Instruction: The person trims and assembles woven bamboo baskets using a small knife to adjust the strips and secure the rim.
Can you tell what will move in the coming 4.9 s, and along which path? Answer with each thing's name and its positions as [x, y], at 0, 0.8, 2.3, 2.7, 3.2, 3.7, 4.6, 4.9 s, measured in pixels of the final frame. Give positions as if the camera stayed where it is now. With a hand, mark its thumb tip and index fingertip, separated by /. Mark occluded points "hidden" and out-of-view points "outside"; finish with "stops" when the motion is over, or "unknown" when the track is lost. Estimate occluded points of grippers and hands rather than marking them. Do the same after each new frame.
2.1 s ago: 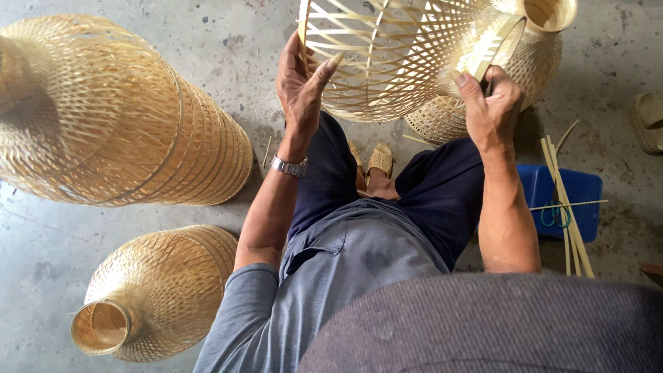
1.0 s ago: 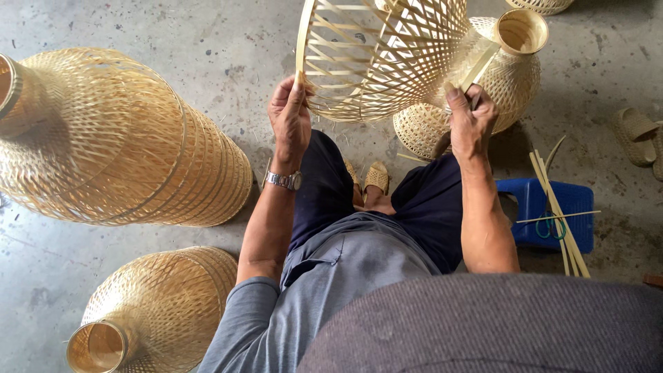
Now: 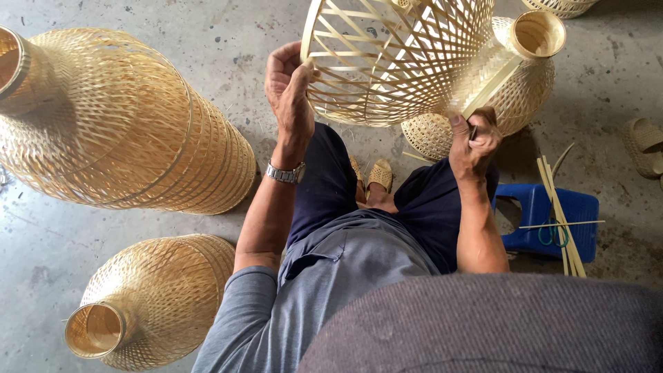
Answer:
flared woven bamboo basket: [404, 59] [402, 66] [392, 61] [391, 66] [377, 30] [374, 17] [374, 22] [361, 16]
small wooden-handled knife: [471, 135] [468, 141] [438, 163] [456, 156] [431, 203] [391, 101] [415, 104] [453, 156]
left hand: [307, 64]/[301, 46] [312, 65]/[308, 56] [296, 93]/[297, 74] [301, 44]/[322, 52] [311, 38]/[319, 28] [308, 54]/[315, 42] [309, 68]/[316, 58] [279, 53]/[289, 47]
right hand: [452, 112]/[464, 129] [448, 118]/[462, 138] [423, 146]/[433, 156] [439, 136]/[448, 148] [457, 151]/[433, 159] [382, 99]/[404, 59] [402, 75]/[415, 47] [461, 83]/[466, 74]

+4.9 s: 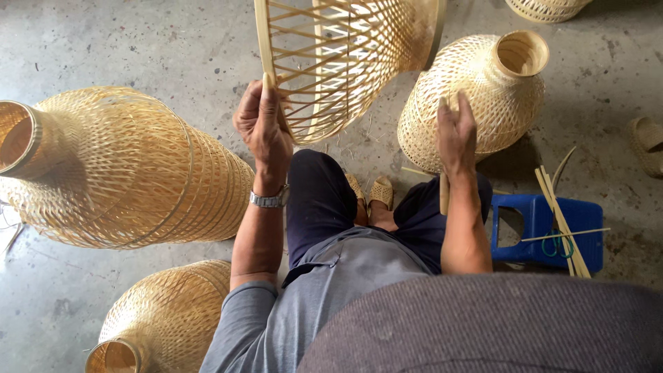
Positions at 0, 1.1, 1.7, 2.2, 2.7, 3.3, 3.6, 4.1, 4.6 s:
flared woven bamboo basket: [342, 52] [377, 65] [375, 70] [382, 75] [390, 75] [426, 80] [422, 102] [419, 82] [416, 82]
small wooden-handled knife: [444, 171] [448, 138] [444, 149] [455, 149] [441, 167] [413, 175] [416, 180] hidden hidden
left hand: [269, 90]/[278, 84] [271, 90]/[270, 72] [281, 95]/[287, 88] [271, 97]/[292, 86] [309, 107]/[316, 100] [286, 126]/[290, 114] [299, 136]/[302, 121] [293, 136]/[292, 119] [292, 144]/[291, 127]
right hand: [444, 102]/[450, 92] [441, 105]/[446, 118] [448, 112]/[453, 129] [450, 124]/[454, 139] [460, 121]/[453, 137] [449, 130]/[442, 125] [453, 125]/[442, 121] [453, 103]/[442, 98] [453, 94]/[442, 88]

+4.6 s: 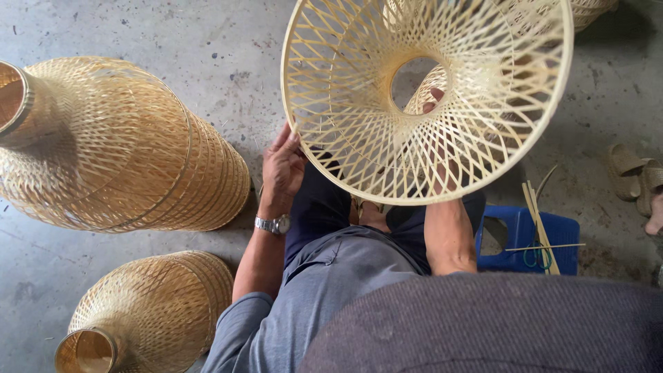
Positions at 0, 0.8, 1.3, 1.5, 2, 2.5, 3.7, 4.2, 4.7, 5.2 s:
flared woven bamboo basket: [425, 85] [434, 78] [426, 77] [418, 77] [372, 75] [354, 65] [361, 69] [364, 69] [365, 70] [368, 63]
small wooden-handled knife: hidden hidden hidden hidden [439, 117] [448, 79] [477, 61] [488, 67] [484, 72] [484, 85]
left hand: [295, 136]/[294, 118] [296, 129]/[296, 110] [300, 132]/[296, 108] [295, 132]/[291, 111] [284, 134]/[287, 121] [274, 105]/[277, 96] [340, 116]/[314, 95] [348, 114]/[320, 93] [367, 112]/[341, 88] [297, 96]/[263, 77]
right hand: [459, 100]/[448, 93] [469, 97]/[458, 88] [467, 95]/[456, 86] [464, 94]/[453, 84] [454, 77]/[447, 75] [421, 66]/[427, 81] [432, 24]/[437, 27] [437, 25]/[448, 32] [428, 23]/[439, 34] [438, 50]/[449, 63]

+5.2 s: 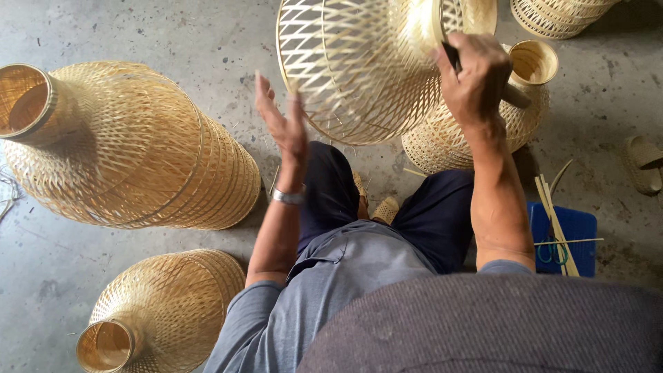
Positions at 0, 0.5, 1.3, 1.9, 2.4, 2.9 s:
flared woven bamboo basket: [368, 57] [359, 58] [386, 69] [385, 70] [376, 71] [409, 67]
small wooden-handled knife: [482, 75] [439, 134] [461, 143] [449, 150] [427, 176] [433, 160]
left hand: [299, 91]/[266, 74] [270, 88]/[275, 85] [288, 27]/[294, 28] [276, 53]/[295, 49] [301, 59]/[307, 61] [295, 98]/[289, 77]
right hand: [436, 42]/[447, 54] [416, 110]/[426, 117] [447, 116]/[451, 130] [432, 129]/[446, 146] [426, 140]/[429, 147] [468, 125]/[460, 129]

